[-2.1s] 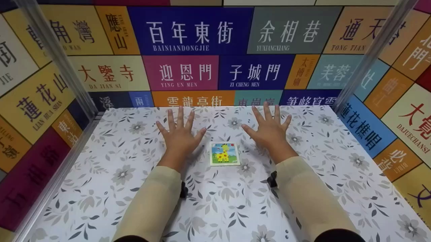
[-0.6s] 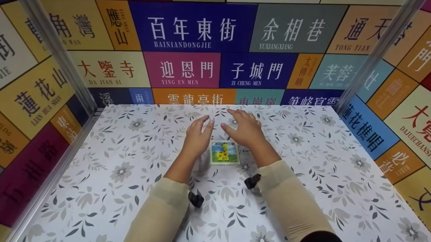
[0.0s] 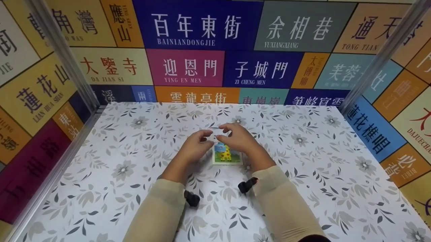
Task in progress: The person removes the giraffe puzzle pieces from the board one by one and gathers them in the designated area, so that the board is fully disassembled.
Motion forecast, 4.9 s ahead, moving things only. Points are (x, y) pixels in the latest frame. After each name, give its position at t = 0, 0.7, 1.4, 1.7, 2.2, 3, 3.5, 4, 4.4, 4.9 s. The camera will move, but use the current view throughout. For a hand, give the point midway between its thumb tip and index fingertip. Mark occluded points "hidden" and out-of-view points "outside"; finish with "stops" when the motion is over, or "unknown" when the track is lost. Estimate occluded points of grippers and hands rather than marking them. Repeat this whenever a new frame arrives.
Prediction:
light blue sky puzzle piece: (218, 146) (219, 146) (219, 147) (218, 145) (218, 146) (231, 137) (245, 136) (247, 139) (246, 139) hidden
left hand: (217, 134) (218, 151) stops
right hand: (222, 129) (223, 144) (222, 146) (222, 144) (223, 141) (236, 131) (251, 130) (253, 134) (250, 133) (234, 133)

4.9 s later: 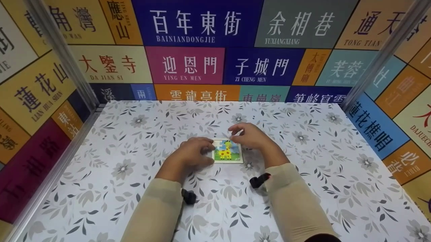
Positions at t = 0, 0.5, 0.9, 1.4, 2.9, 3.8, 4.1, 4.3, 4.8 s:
giraffe head puzzle piece: (228, 144) (228, 144) (228, 144) (226, 145) (226, 143) (238, 133) (255, 131) (258, 133) (259, 136)
right hand: (234, 131) (225, 135) (227, 142) (226, 144) (231, 140) (244, 130) (260, 128) (263, 129) (265, 132)

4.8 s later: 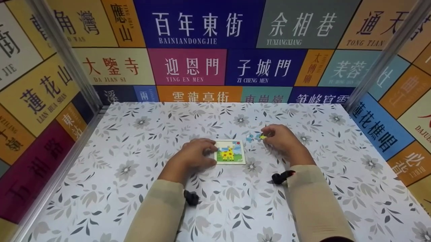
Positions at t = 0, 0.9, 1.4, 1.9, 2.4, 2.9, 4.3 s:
blue puzzle piece with red mark: (238, 144) (238, 144) (238, 144) (238, 144) (238, 144) (237, 143) (268, 131)
right hand: (267, 133) (250, 130) (239, 135) (239, 144) (238, 147) (239, 142) (270, 128)

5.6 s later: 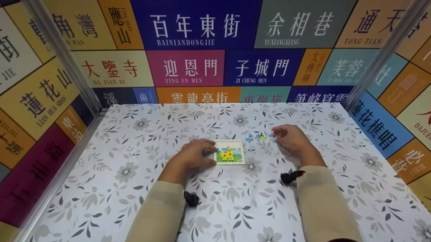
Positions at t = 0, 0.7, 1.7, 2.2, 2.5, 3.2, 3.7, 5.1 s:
blue and green puzzle piece: (221, 152) (221, 152) (221, 152) (221, 152) (221, 150) (222, 150) (232, 141) (250, 146)
right hand: (278, 132) (245, 133) (225, 148) (225, 149) (225, 149) (226, 148) (238, 137) (257, 142)

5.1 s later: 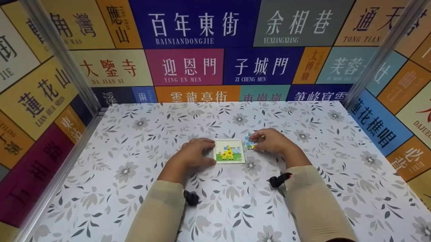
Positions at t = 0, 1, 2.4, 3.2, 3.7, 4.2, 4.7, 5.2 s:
yellow giraffe body puzzle piece: (228, 151) (228, 151) (229, 150) (229, 150) (229, 148) (253, 141) (264, 143) (261, 145)
right hand: (256, 141) (242, 140) (233, 148) (233, 147) (235, 144) (257, 136) (269, 138) (267, 140)

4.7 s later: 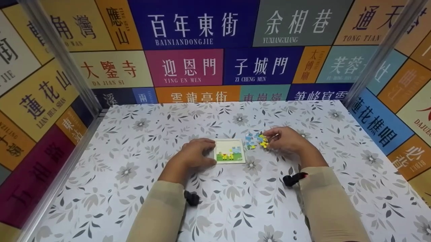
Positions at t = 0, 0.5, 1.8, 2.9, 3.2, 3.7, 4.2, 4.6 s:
right hand: (269, 138) (267, 140) (236, 140) (240, 146) stops

